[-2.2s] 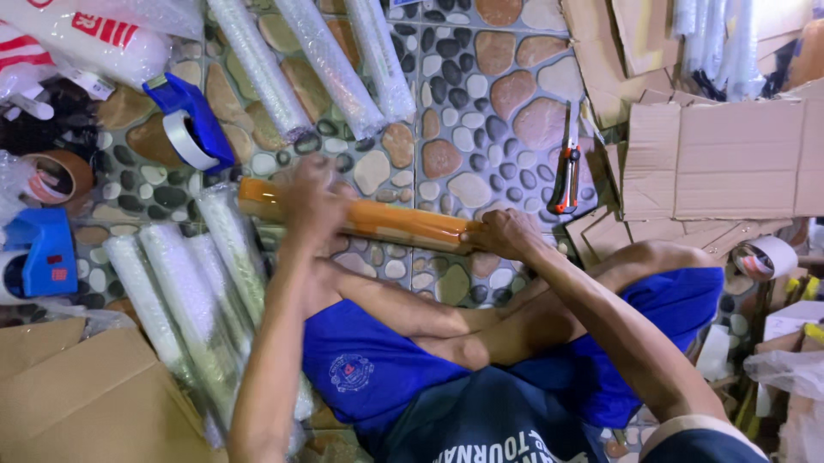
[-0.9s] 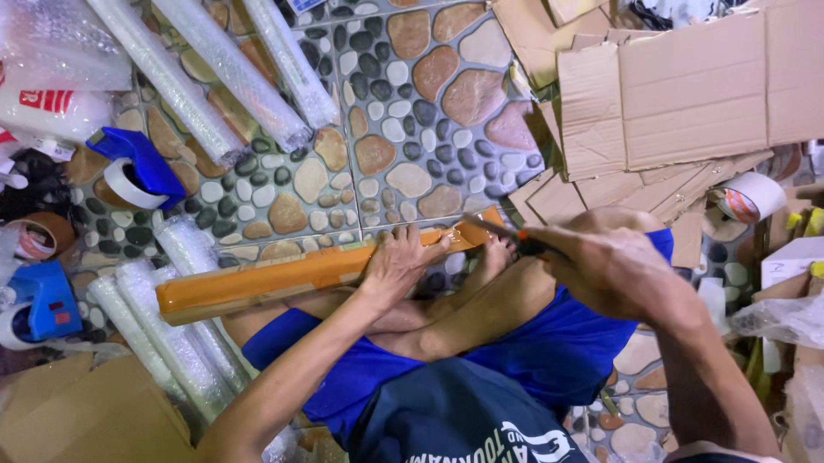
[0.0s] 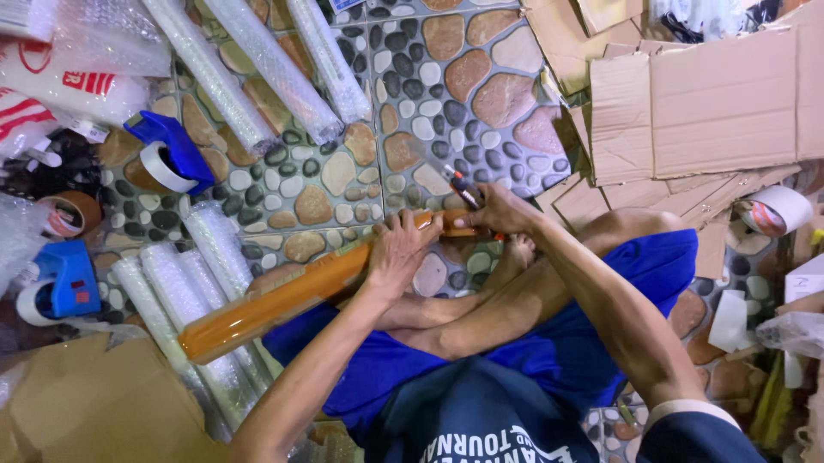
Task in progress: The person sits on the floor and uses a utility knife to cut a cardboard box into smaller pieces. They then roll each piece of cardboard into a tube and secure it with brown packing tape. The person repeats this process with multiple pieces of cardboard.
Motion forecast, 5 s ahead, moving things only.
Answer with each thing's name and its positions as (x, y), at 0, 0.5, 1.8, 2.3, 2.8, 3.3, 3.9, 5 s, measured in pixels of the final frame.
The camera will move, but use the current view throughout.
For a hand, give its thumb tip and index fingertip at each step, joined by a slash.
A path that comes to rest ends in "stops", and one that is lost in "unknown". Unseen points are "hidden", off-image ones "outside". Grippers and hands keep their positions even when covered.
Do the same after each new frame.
long cardboard package covered in brown tape: (306, 288) (343, 283) (366, 177) (447, 51) (396, 38) stops
orange and black utility knife: (463, 189) (498, 209) (487, 83) stops
brown packing tape roll: (463, 223) (511, 247) (526, 243) stops
cardboard piece with bold green print: (623, 118) (623, 118) (623, 118) (623, 118) (645, 101) (457, 237) (383, 221) (388, 206)
left hand: (429, 242)/(437, 224) (468, 256)/(476, 248) unknown
right hand: (454, 227)/(471, 212) (502, 240)/(514, 222) (390, 353)/(387, 289) (476, 171)/(511, 140) (620, 121)/(633, 129) (644, 273)/(616, 241) (490, 233)/(487, 211) (434, 235)/(418, 188)

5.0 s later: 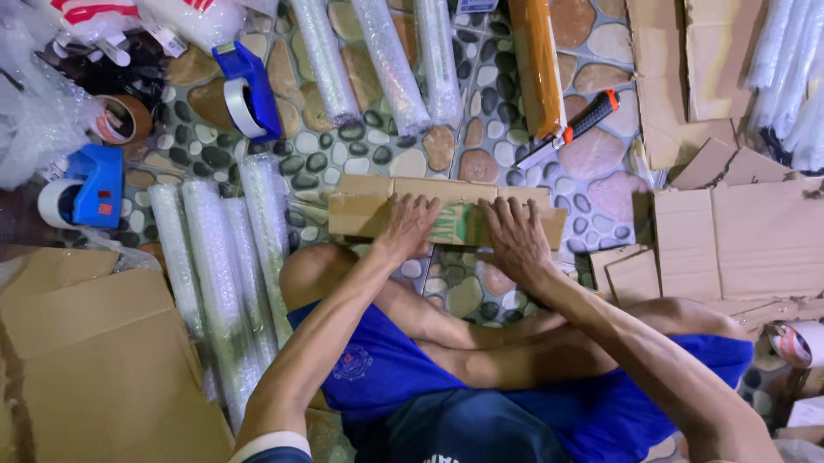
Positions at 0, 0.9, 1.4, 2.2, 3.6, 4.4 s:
cardboard piece with bold green print: (445, 215) (455, 206) (450, 214) (457, 192) (455, 189) (465, 188)
bubble-wrapped roll: (269, 251) (269, 251) (265, 240) (447, 226) hidden hidden
left hand: (426, 236)/(436, 213) (384, 232)/(354, 208) (291, 244)/(259, 238) (484, 248)/(483, 213) (482, 219)/(469, 190) (473, 224)/(469, 180)
right hand: (484, 257)/(485, 208) (476, 267)/(484, 241) (481, 267)/(481, 258) (485, 260)/(487, 264) (482, 193)/(493, 169) (488, 205)/(505, 191)

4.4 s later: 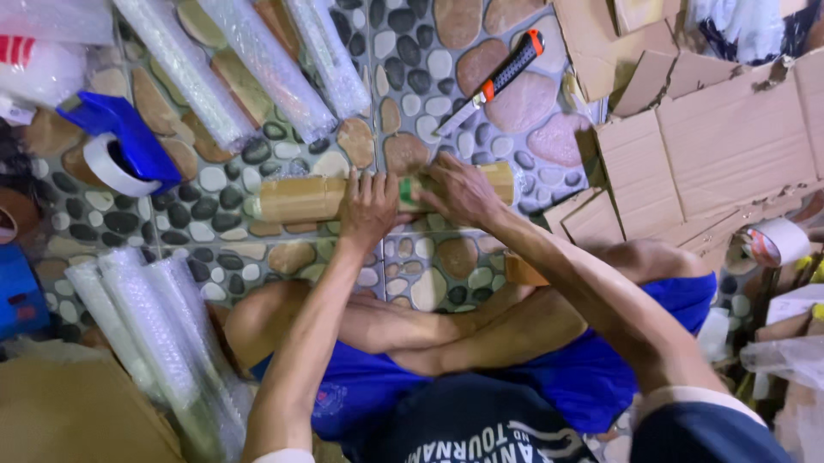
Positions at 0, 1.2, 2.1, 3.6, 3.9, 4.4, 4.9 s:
brown packing tape roll: (525, 270) (525, 270) (467, 229) (435, 245) (435, 245) (418, 212) (492, 279)
cardboard piece with bold green print: (386, 194) (344, 196) (383, 209) (388, 216) (388, 209) (382, 203) (461, 276)
left hand: (412, 222)/(391, 181) (405, 259)/(380, 230) (439, 231)/(387, 194) (392, 212)/(385, 200) (407, 217)/(399, 204) (398, 210)/(394, 160) (454, 298)/(465, 287)
right hand: (418, 203)/(433, 181) (379, 347)/(390, 316) (456, 250)/(493, 239) (394, 193)/(382, 166) (386, 210)/(393, 192) (417, 249)/(421, 229) (464, 301)/(473, 293)

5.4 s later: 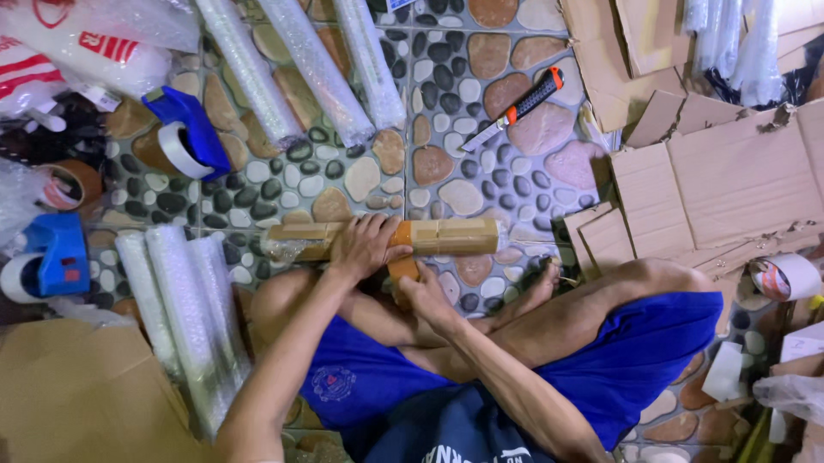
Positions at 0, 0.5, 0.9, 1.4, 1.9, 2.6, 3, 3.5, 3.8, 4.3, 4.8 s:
brown packing tape roll: (404, 274) (508, 235) (515, 226) (606, 260) (490, 259) (519, 259) (470, 243) (369, 264) (467, 249) (493, 245) (510, 260)
cardboard piece with bold green print: (382, 239) (379, 234) (397, 230) (509, 249) (334, 231) (330, 213) (375, 252) (281, 236) (319, 234) (349, 249) (384, 249)
left hand: (414, 254)/(400, 223) (399, 234)/(391, 230) (484, 232)/(492, 207) (514, 275)/(487, 166) (186, 230)/(219, 178) (444, 247)/(451, 225) (409, 243)/(377, 160) (224, 217)/(180, 188) (184, 205)/(166, 196) (464, 255)/(470, 219) (483, 279)/(492, 245)
right hand: (400, 287)/(398, 273) (491, 242)/(516, 238) (499, 238)/(513, 237) (585, 264)/(617, 275) (458, 272)/(484, 270) (493, 264)/(502, 255) (453, 222)/(466, 225) (360, 293)/(371, 267) (454, 257)/(477, 256) (472, 257)/(498, 247) (497, 253)/(508, 244)

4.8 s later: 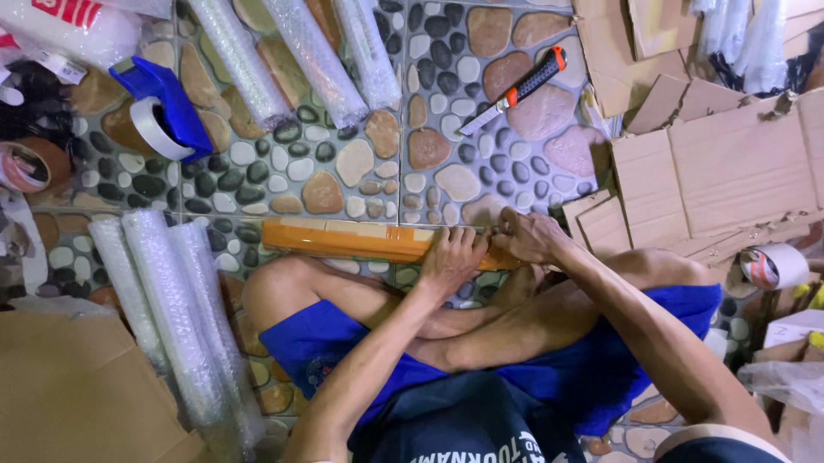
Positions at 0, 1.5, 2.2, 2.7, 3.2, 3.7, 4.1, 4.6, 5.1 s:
orange and black utility knife: (515, 93) (567, 218) (456, 225) (454, 105) stops
brown packing tape roll: (507, 251) (537, 261) stops
cardboard piece with bold green print: (380, 242) (341, 280) (259, 363) (428, 248) outside stops
creased cardboard piece with faint green print: hidden (663, 213) (663, 213) (663, 213) (645, 185) (624, 177) (344, 328) (391, 193) (392, 200)
left hand: (479, 269)/(490, 236) (474, 296)/(504, 259) (398, 322)/(417, 286) (358, 193)/(342, 126) (327, 278)/(328, 265) (439, 292)/(400, 248) (360, 327)/(356, 325) (412, 228)/(408, 220) (382, 215)/(389, 207)
right hand: (495, 244)/(505, 233) (581, 261)/(579, 243) (461, 297)/(463, 246) (453, 376)/(473, 317) (601, 155)/(662, 135) (717, 275)/(693, 245) (503, 429)/(465, 338) (448, 234)/(460, 212) (481, 217)/(476, 198)

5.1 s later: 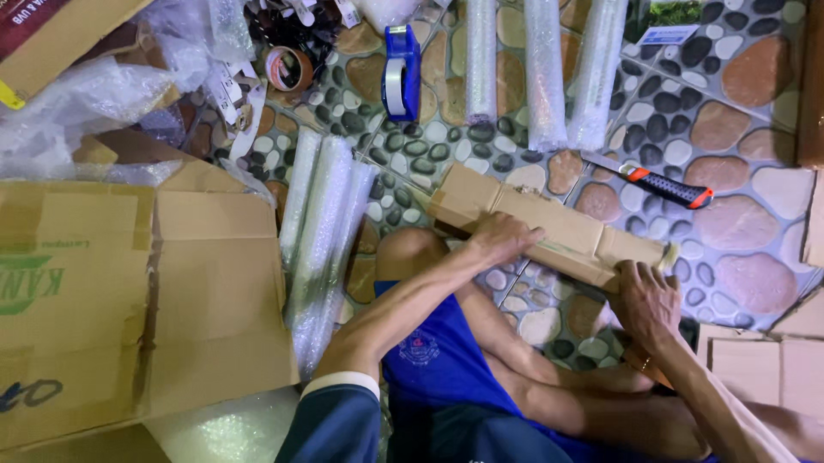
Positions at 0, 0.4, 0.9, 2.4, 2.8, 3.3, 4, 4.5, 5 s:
creased cardboard piece with faint green print: (547, 231) (565, 232) (555, 242) (577, 230) (563, 230) (582, 237) (617, 343) (591, 298) (568, 255)
bubble-wrapped roll: (318, 238) (318, 238) (318, 238) (544, 255) (502, 164) stops
strip of old yellowish tape: hidden hidden hidden hidden (664, 328) (697, 314) outside outside outside
left hand: (525, 240)/(535, 237) (480, 223)/(488, 218) (488, 262)/(479, 238) (577, 290)/(588, 252) (626, 346)/(637, 324) (650, 280)/(618, 266) (594, 411)/(608, 415) (558, 352)/(589, 338) (526, 284)/(528, 278)
right hand: (619, 290)/(624, 270) (635, 294)/(641, 297) (578, 308)/(590, 274) (585, 313)/(598, 300) (661, 344)/(658, 342) (756, 380)/(748, 380) outside outside (675, 296)/(680, 273)

